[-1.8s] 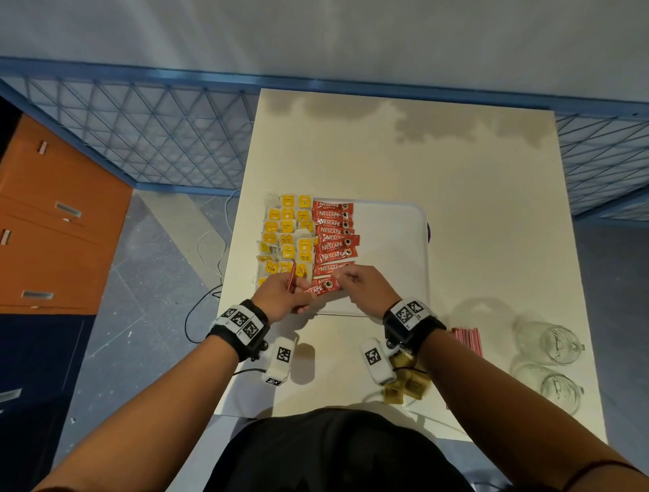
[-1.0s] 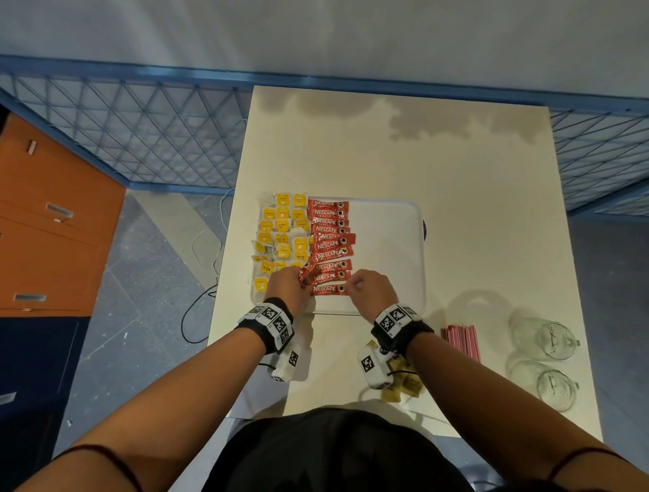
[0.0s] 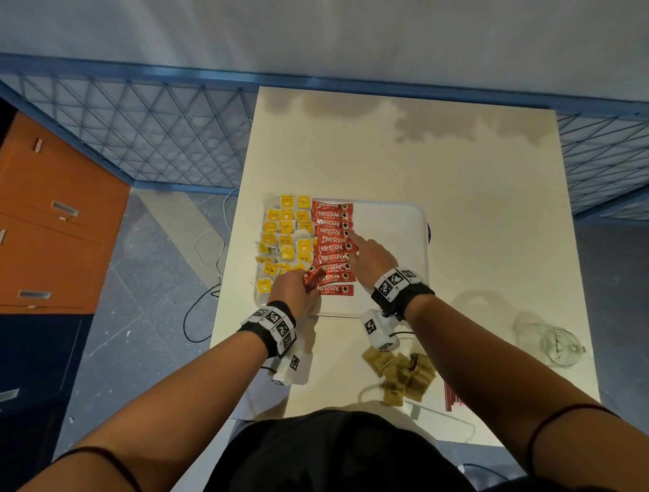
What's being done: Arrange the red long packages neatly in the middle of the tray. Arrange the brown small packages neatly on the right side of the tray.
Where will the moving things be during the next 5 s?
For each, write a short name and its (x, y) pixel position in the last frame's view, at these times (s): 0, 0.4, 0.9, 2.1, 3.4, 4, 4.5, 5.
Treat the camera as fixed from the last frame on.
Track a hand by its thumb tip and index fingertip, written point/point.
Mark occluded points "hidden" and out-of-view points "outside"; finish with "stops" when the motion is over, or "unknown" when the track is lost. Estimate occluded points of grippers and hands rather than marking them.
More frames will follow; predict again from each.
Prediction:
red Nescafe stick sachet: (314, 277) (315, 278) (315, 279) (323, 293) (337, 299) stops
large bunch of brown packets: (402, 373) (402, 373) (402, 373) (402, 373) (402, 373) (430, 397) (449, 411) (455, 410)
left hand: (319, 284)/(310, 291) (317, 288)/(310, 290) (317, 290)/(310, 292) (327, 298)/(332, 294) (328, 302)/(319, 305) (385, 377)/(386, 343) (400, 394)/(403, 356) (407, 371)/(398, 363)
right hand: (351, 251)/(349, 230) (350, 258)/(347, 241) (353, 255)/(347, 237) (341, 285)/(341, 295) (354, 301)/(360, 307) (412, 368)/(410, 334) (417, 392)/(421, 363) (415, 377)/(421, 365)

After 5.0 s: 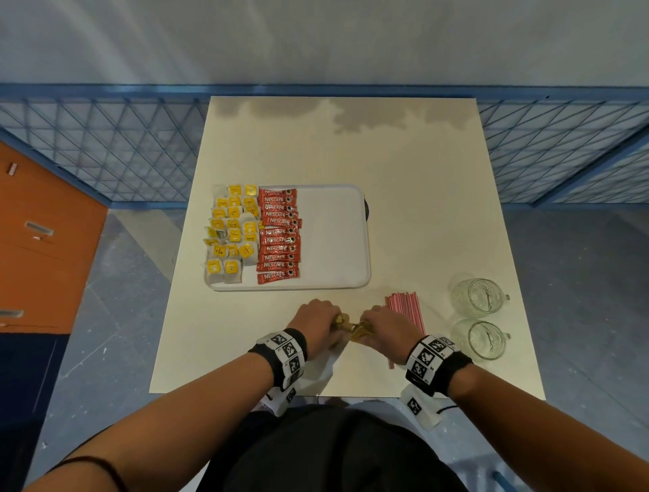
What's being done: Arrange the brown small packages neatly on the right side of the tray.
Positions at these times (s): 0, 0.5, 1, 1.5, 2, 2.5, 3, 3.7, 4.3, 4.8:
large bunch of brown packets: (350, 326) (322, 305) (261, 264) (234, 218) (237, 184) (246, 150) (247, 131) (250, 138) (253, 133) (247, 139)
left hand: (345, 330)/(337, 324) (323, 299)/(333, 286) (308, 280)/(316, 278) (289, 252)/(294, 252) (288, 231)/(291, 231) (285, 205)/(287, 212) (276, 190)/(276, 198) (272, 191)/(267, 197) (280, 192)/(276, 197) (273, 196)/(276, 201)
right hand: (354, 336)/(362, 326) (329, 313)/(333, 302) (296, 288)/(294, 265) (295, 240)/(291, 233) (287, 241)/(284, 234) (295, 222)/(287, 220) (307, 208)/(308, 209) (313, 194)/(312, 200) (294, 191)/(291, 193) (318, 179)/(314, 186)

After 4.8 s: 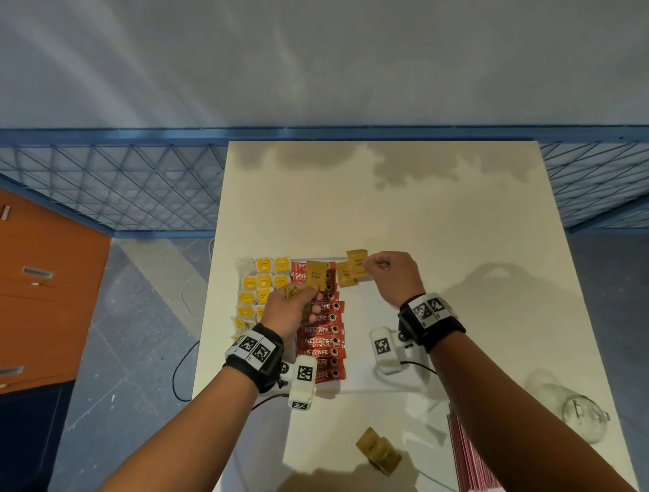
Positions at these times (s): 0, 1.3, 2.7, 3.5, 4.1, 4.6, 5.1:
large bunch of brown packets: (310, 283) (312, 316) (320, 312) (318, 308) (309, 306) (296, 312) (312, 300)
left hand: (315, 286)/(318, 291) (315, 301)/(325, 294) (315, 301)/(329, 296) (309, 306)/(326, 296) (308, 302)/(321, 293) (301, 294)/(305, 297) (326, 302)/(331, 293)
right hand: (366, 260)/(363, 271) (359, 280)/(371, 299) (377, 277)/(372, 283) (375, 282)/(378, 277) (355, 272)/(347, 262) (322, 277)/(315, 280) (334, 296)/(335, 291)

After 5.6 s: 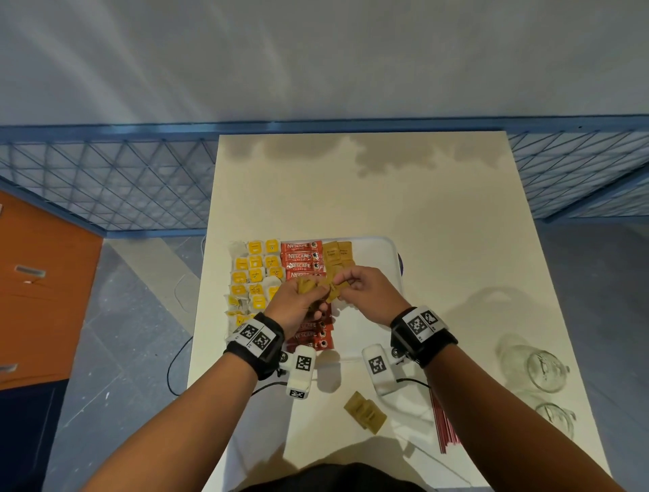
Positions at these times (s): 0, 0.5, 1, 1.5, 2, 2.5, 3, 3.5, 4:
large bunch of brown packets: (315, 286) (317, 292) (312, 298) (321, 297) (331, 306) (328, 307) (327, 303) (326, 314) (339, 302)
left hand: (328, 287)/(331, 288) (330, 292)/(333, 293) (312, 301)/(322, 288) (322, 305)/(326, 305) (327, 307)/(326, 320) (337, 317)/(330, 325) (334, 305)/(324, 318) (298, 272)/(334, 288) (334, 305)/(334, 307)
right hand: (342, 292)/(336, 284) (343, 284)/(344, 292) (345, 294)/(353, 301) (340, 284)/(341, 301) (353, 307)/(351, 309) (362, 297)/(367, 312) (361, 293)/(366, 303) (333, 312)/(331, 310) (347, 301)/(350, 306)

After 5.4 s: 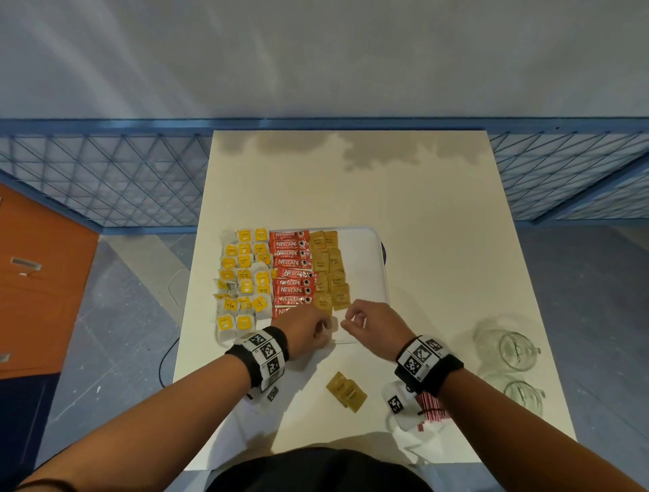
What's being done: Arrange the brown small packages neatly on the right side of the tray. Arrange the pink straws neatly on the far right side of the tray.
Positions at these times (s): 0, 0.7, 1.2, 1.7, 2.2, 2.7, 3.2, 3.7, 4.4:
small bunch of brown packets: (346, 392) (350, 394) (350, 391) (342, 349) (337, 326) (334, 319) (333, 318) (342, 317) (334, 324)
bundle of pink straws: (431, 406) (431, 406) (431, 406) (431, 406) (431, 406) (431, 406) (431, 406) (431, 406) (450, 398)
bundle of pink straws: hidden (452, 414) (452, 414) (452, 414) (452, 414) (452, 414) (452, 414) (452, 414) (454, 401)
left hand: (331, 333)/(329, 328) (345, 396)/(346, 386) (340, 394)/(341, 393) (333, 341)/(340, 344) (327, 319)/(329, 320) (319, 317)/(321, 315) (319, 316)/(320, 311) (341, 324)/(340, 318) (395, 383)/(403, 362)
right hand: (343, 322)/(347, 321) (354, 402)/(353, 372) (351, 393)/(355, 389) (352, 355)/(351, 355) (349, 314)/(349, 319) (344, 307)/(347, 310) (343, 303)/(349, 304) (376, 320)/(374, 316) (429, 381)/(431, 358)

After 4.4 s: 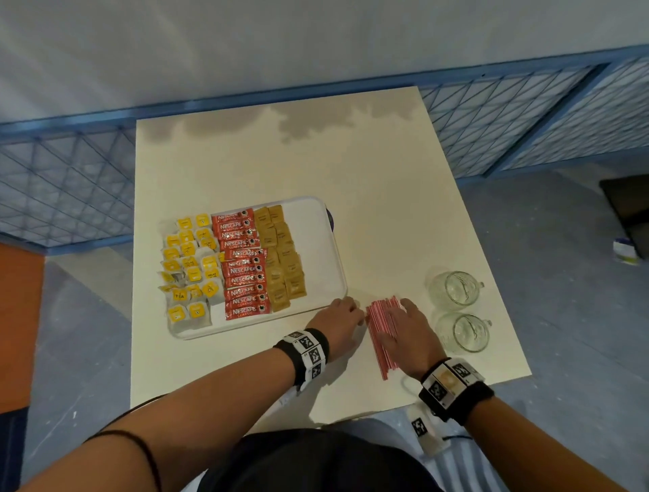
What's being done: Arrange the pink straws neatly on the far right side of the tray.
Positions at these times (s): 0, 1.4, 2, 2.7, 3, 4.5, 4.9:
bundle of pink straws: (385, 333) (324, 357) (299, 354) (272, 346) (263, 343) (233, 187) (257, 176)
bundle of pink straws: (385, 333) (330, 347) (316, 347) (325, 340) stops
left hand: (354, 339)/(360, 318) (323, 338)/(318, 336) (305, 331)/(299, 332) (301, 328)/(294, 325) (303, 323)/(293, 332) (315, 249)/(309, 262) (298, 238)/(286, 240)
right hand: (384, 330)/(385, 309) (340, 349)/(339, 333) (324, 328)/(327, 328) (303, 321)/(303, 319) (294, 317)/(296, 313) (283, 223)/(300, 235) (295, 217)/(308, 218)

